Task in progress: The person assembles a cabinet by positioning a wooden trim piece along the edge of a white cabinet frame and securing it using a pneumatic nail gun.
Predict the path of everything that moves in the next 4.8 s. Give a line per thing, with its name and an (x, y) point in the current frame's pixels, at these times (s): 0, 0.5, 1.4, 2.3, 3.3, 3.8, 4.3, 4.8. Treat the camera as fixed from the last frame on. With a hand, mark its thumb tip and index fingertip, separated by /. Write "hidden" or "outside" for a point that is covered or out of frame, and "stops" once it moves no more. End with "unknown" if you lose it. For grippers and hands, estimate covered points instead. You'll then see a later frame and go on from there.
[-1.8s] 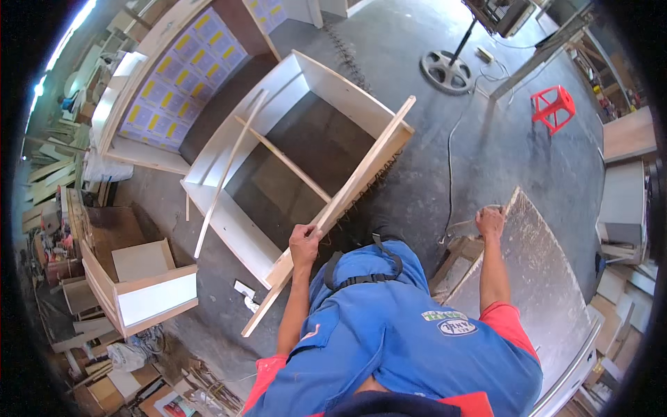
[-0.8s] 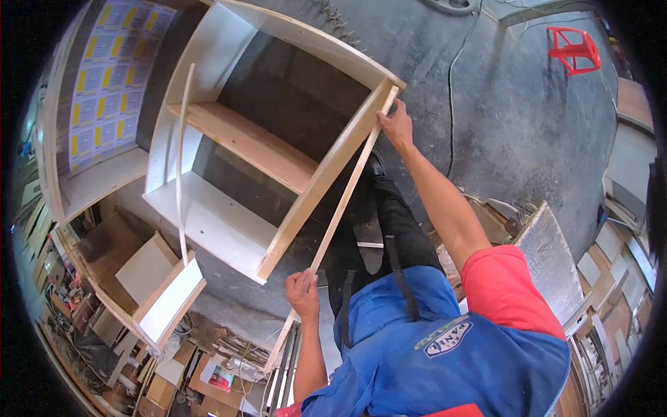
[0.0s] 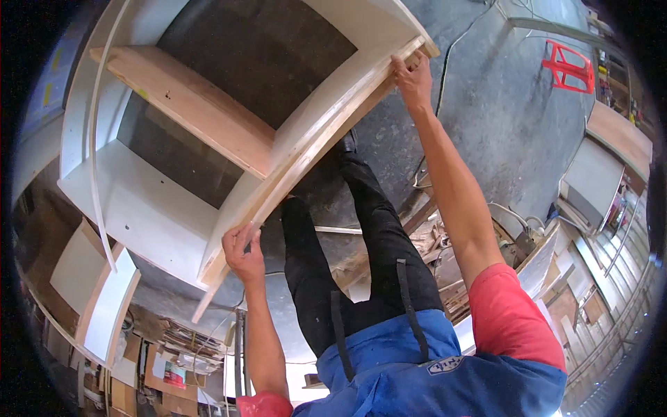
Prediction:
long thin wooden trim strip: (311, 152) (283, 172) (290, 164) (303, 154) (300, 159) (297, 166) (288, 174) (291, 168)
left hand: (257, 235)/(248, 224) (257, 218)/(251, 209) (266, 202)/(261, 197) (265, 199)/(260, 192) (271, 194)/(265, 183) (270, 198)/(264, 186) (264, 194)/(264, 187) (247, 219)/(243, 214)
right hand: (393, 58)/(412, 52) (342, 128)/(323, 110) (337, 119)/(325, 108) (340, 111)/(329, 106) (332, 116)/(327, 111) (331, 122)/(324, 114) (283, 169)/(279, 164) (287, 162)/(281, 161)

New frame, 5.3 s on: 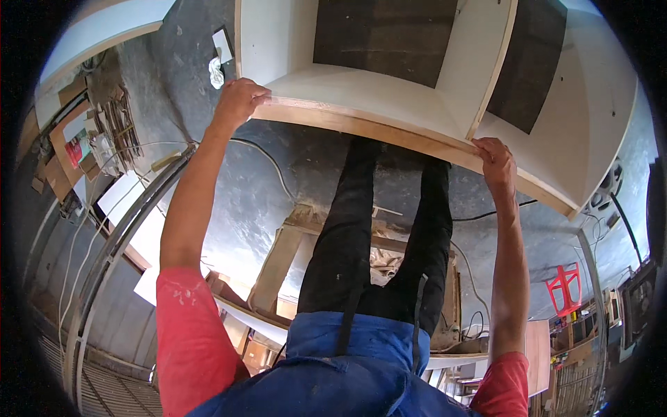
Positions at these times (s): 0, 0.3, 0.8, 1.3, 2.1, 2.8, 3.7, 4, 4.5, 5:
long thin wooden trim strip: (448, 140) (447, 139) (447, 139) (420, 125) (453, 139) stops
left hand: (266, 98)/(266, 93) (270, 99)/(268, 94) (269, 101)/(264, 97) (269, 98)/(265, 94) (271, 96)/(267, 90) (363, 185)/(367, 173) (277, 183)/(274, 167) (266, 195)/(275, 192) (208, 189)/(213, 184) (172, 215)/(179, 210)
right hand: (480, 148)/(476, 140) (480, 149)/(477, 141) (480, 149)/(476, 142) (429, 125)/(424, 118) (457, 239)/(469, 228) (400, 328)/(414, 329) (387, 295)/(391, 295) (315, 278)/(328, 275) (226, 245)/(239, 236) (230, 247)/(235, 233)

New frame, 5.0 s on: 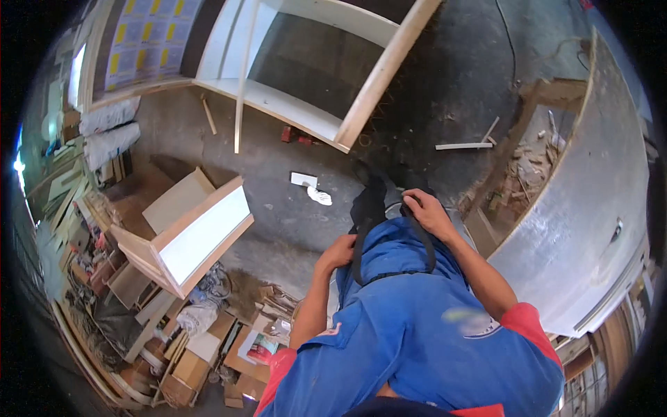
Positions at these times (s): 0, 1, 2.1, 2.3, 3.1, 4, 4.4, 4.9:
long thin wooden trim strip: (394, 48) (394, 48) (394, 48) (394, 48) (394, 48) (365, 92) stops
red pneumatic nail gun: (298, 137) (298, 137) (363, 181) (405, 145) (428, 88) hidden hidden hidden
left hand: (362, 247)/(366, 242) (344, 230)/(330, 221) (342, 224)/(339, 221) (348, 208)/(344, 206) (303, 109)/(299, 102) (291, 116)/(282, 111) (300, 109)/(293, 104) (335, 125)/(333, 120)
right hand: (407, 198)/(405, 194) (312, 182)/(318, 183) (381, 176)/(374, 169) (417, 153)/(411, 147) (439, 100)/(441, 94) (347, 133)/(335, 136) (350, 133)/(337, 135) (368, 121)/(363, 117)

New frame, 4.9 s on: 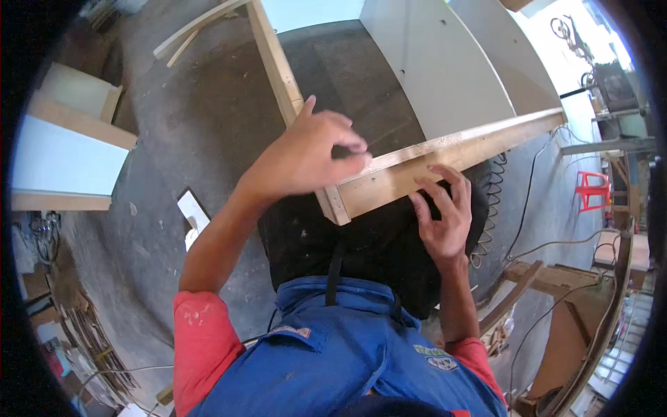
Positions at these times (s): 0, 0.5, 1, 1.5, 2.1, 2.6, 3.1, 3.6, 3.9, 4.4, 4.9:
long thin wooden trim strip: (469, 134) (486, 133) (482, 131) (475, 133) (478, 136) (487, 133) (465, 139) (391, 156) (369, 163) stops
red pneumatic nail gun: hidden hidden hidden hidden (478, 236) (440, 243) (505, 219) (500, 160) (442, 153) (433, 150) (436, 151)
left hand: (360, 150)/(359, 140) (344, 169)/(343, 162) (343, 174)/(341, 171) (338, 174)/(332, 175) (318, 175)/(319, 174) (323, 173)/(322, 170) (342, 174)/(338, 174) (342, 167)/(339, 168) (345, 167)/(343, 165) stops
right hand: (416, 194)/(422, 177) (383, 157)/(378, 153) (383, 157)/(376, 153) (382, 158)/(378, 156) (524, 177)/(522, 170) (413, 245)/(416, 241) (501, 232)/(503, 227) (519, 235)/(512, 205) (465, 196)/(461, 149) (465, 191)/(451, 148) (469, 191)/(454, 152)

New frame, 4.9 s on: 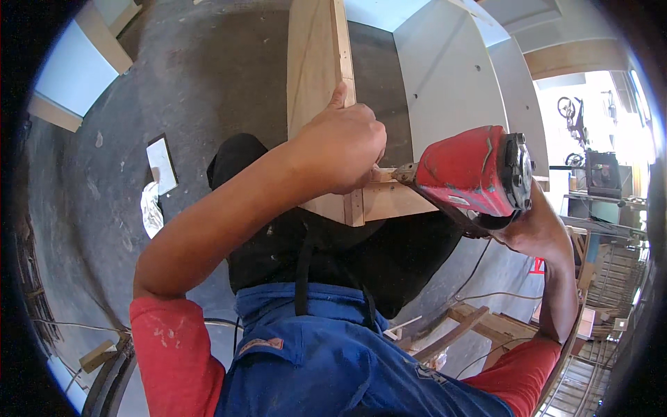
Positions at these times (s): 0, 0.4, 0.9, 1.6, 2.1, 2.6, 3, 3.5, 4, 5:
long thin wooden trim strip: (388, 174) (403, 172) (497, 177) (499, 176) (496, 174) (497, 175) (496, 175) (488, 173) stops
red pneumatic nail gun: (469, 181) (488, 203) (502, 266) (486, 260) (484, 254) (480, 254) (482, 252) (487, 266) (495, 258) (504, 243)
left hand: (364, 170)/(358, 165) (364, 163)/(359, 163) (427, 171)/(419, 161) (440, 172)/(432, 161) (438, 173)/(430, 160) (438, 176)/(431, 167) (440, 178)/(434, 168) (423, 168)/(417, 160) (432, 169)/(429, 166) (450, 172)/(446, 163)
right hand: (483, 227)/(478, 188) (484, 250)/(497, 214) (489, 289)/(505, 272) (484, 280)/(498, 265) (482, 272)/(493, 261) (477, 271)/(492, 262) (477, 268)/(492, 258) (481, 285)/(489, 277) (485, 282)/(495, 269) (492, 274)/(503, 250)

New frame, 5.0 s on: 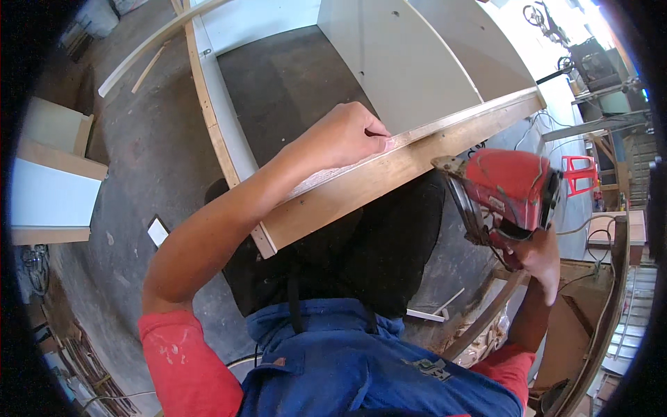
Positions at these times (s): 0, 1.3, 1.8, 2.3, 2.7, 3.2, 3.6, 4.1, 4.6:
long thin wooden trim strip: (443, 123) (400, 146) (398, 147) (398, 144) (400, 144) (400, 146) (442, 121) (468, 115) (473, 111)
red pneumatic nail gun: (500, 196) (470, 134) (470, 130) (465, 124) (473, 127) (470, 127) (529, 200) (512, 211) (465, 180)
left hand: (390, 145)/(387, 137) (394, 146)/(393, 140) (390, 147)/(392, 142) (391, 146)/(393, 139) (390, 144)/(392, 140) (387, 145)/(391, 140) (382, 140)/(393, 135) (378, 144)/(390, 135) (422, 142)/(410, 131)
right hand: (497, 238)/(502, 205) (489, 180)/(490, 134) (489, 177)/(483, 128) (484, 166)/(479, 127) (494, 166)/(485, 138) (490, 162)/(479, 128) (534, 232)/(533, 218) (511, 223)/(512, 215) (465, 197)/(467, 189)

